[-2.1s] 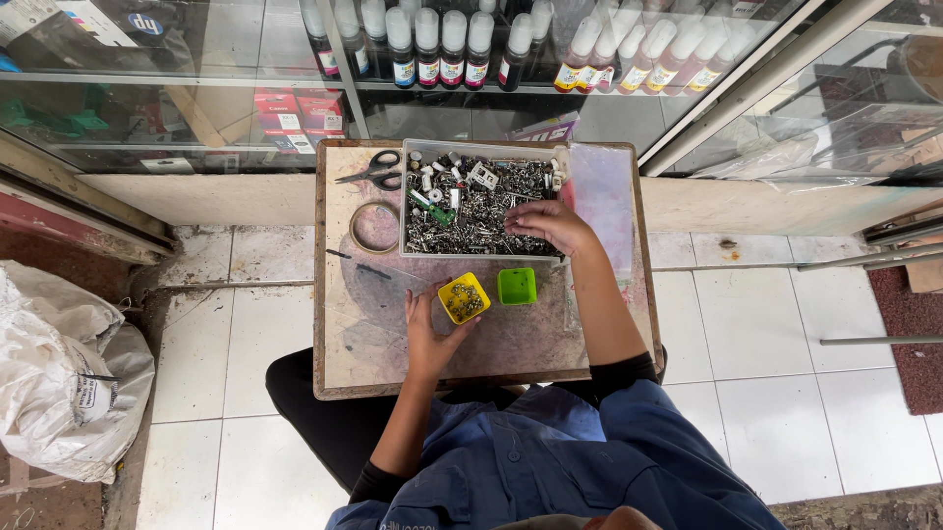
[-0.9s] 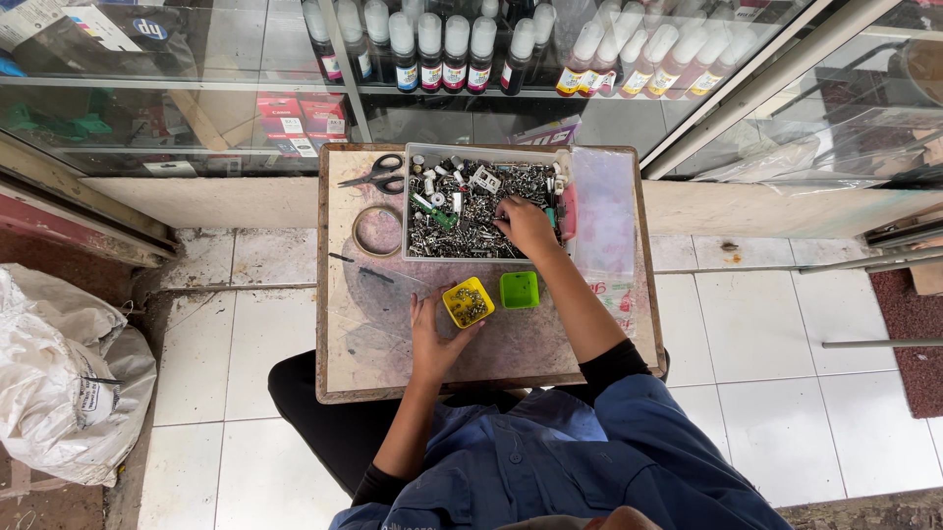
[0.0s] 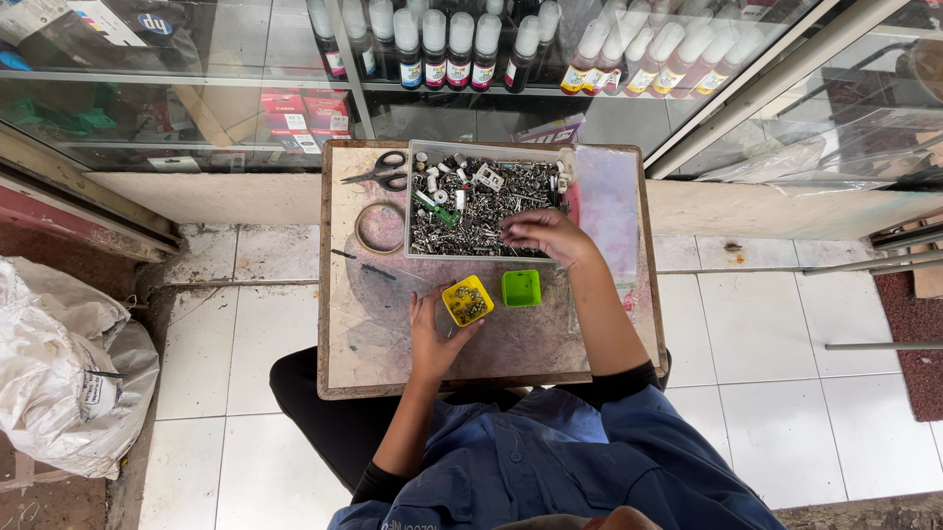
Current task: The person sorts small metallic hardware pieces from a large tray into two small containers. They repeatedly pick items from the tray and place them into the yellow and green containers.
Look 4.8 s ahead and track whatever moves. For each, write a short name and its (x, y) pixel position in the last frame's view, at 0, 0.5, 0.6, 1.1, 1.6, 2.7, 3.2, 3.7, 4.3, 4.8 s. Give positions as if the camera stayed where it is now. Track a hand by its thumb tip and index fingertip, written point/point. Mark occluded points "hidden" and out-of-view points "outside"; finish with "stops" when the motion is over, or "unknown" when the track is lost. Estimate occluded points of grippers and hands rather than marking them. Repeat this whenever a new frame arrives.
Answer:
right hand: (512, 233)/(502, 225) (508, 231)/(507, 225) (525, 216)/(523, 208) (504, 227)/(503, 217) (505, 219)/(505, 214) (517, 235)/(517, 230) (506, 261)/(501, 252) (511, 235)/(510, 223) (512, 237)/(513, 232) (521, 231)/(520, 224)

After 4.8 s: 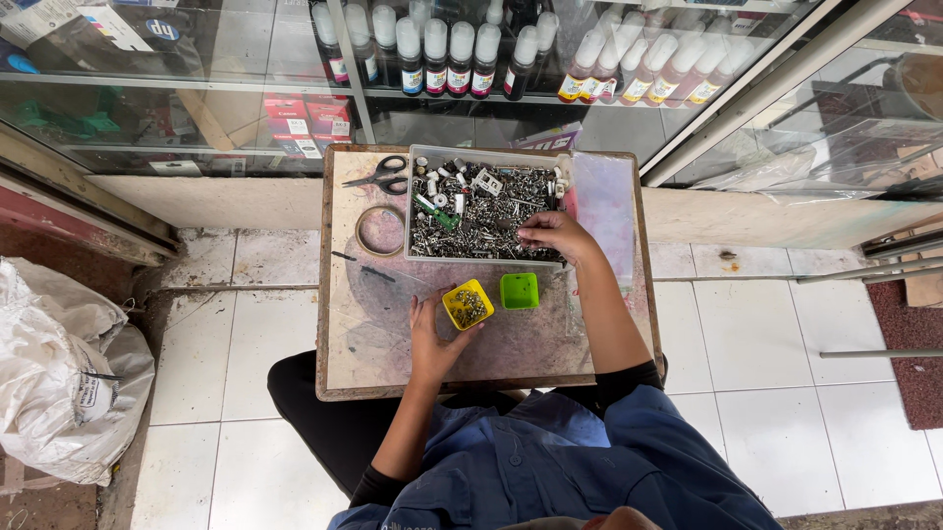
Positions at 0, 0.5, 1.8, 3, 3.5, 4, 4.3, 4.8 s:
small yellow square container: (467, 305) (470, 304) (468, 306) (456, 268) (462, 268) (464, 268) (468, 272) (470, 284)
left hand: (480, 325)/(451, 292) (483, 324)/(452, 290) (483, 327)/(453, 293) (470, 289)/(437, 254) (475, 286)/(445, 256) (477, 287)/(447, 255) (481, 288)/(452, 257) (482, 301)/(454, 269)
right hand: (519, 234)/(518, 228) (511, 248)/(502, 240) (510, 222)/(509, 215) (495, 248)/(497, 245) (511, 233)/(508, 226) (515, 231)/(508, 223) (517, 242)/(513, 235) (492, 254)/(486, 249)

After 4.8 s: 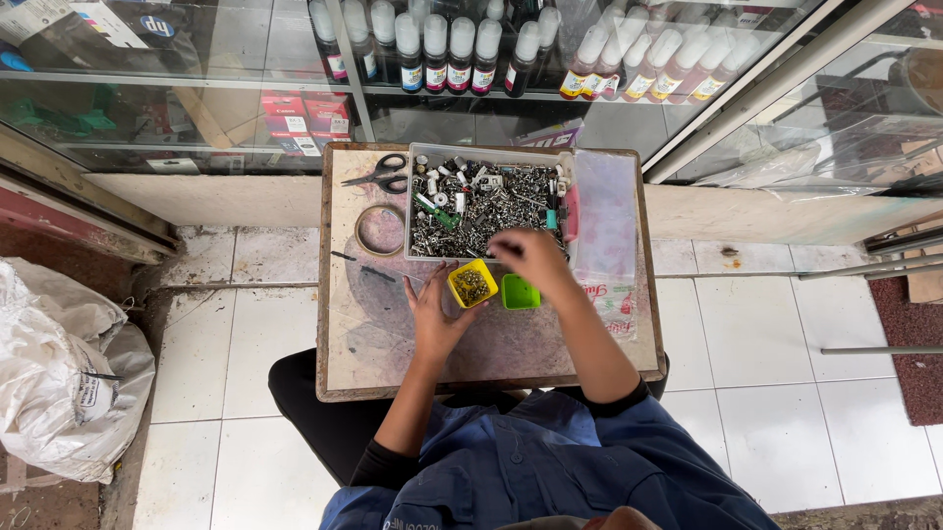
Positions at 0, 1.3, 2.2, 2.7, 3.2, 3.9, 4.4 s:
left hand: (483, 302)/(456, 269) (482, 317)/(453, 283) stops
right hand: (494, 254)/(488, 249) (511, 241)/(505, 230) (491, 243)/(486, 240) (494, 245)/(496, 244) (506, 228)/(500, 224) (483, 287)/(476, 282) (490, 237)/(486, 234)

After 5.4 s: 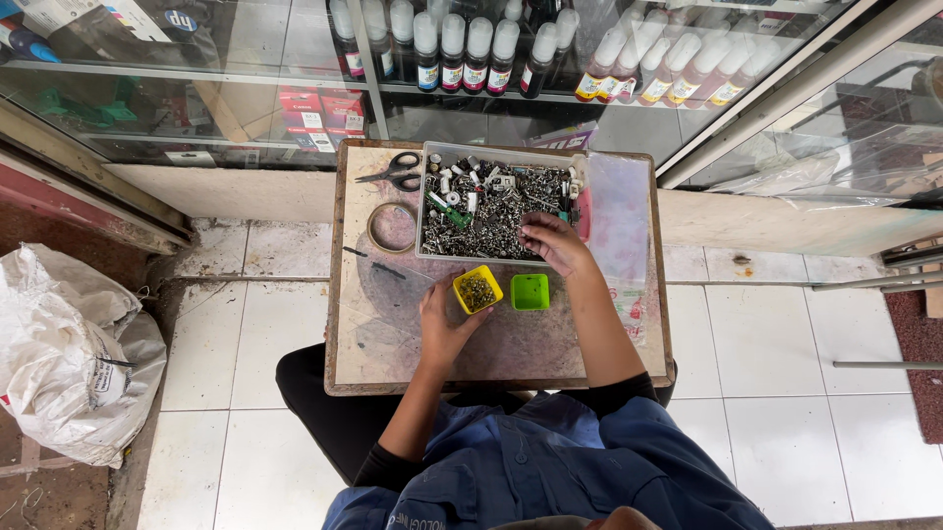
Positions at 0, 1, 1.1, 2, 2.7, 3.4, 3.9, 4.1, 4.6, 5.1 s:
right hand: (523, 229)/(520, 221) (504, 229)/(503, 224) (504, 229)/(503, 225) (494, 279)/(489, 268) (524, 249)/(519, 240) (519, 241)/(522, 239) (525, 237)/(523, 230) (521, 243)/(519, 239) (520, 243)/(519, 237) (493, 283)/(487, 279)

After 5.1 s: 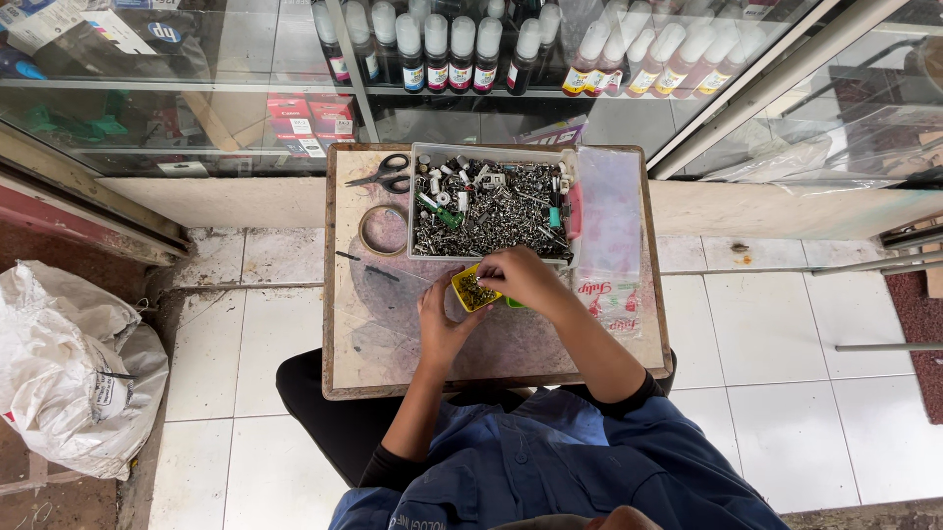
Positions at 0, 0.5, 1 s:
right hand: (484, 282)/(479, 278) (505, 226)/(502, 222) (478, 245)/(480, 240)

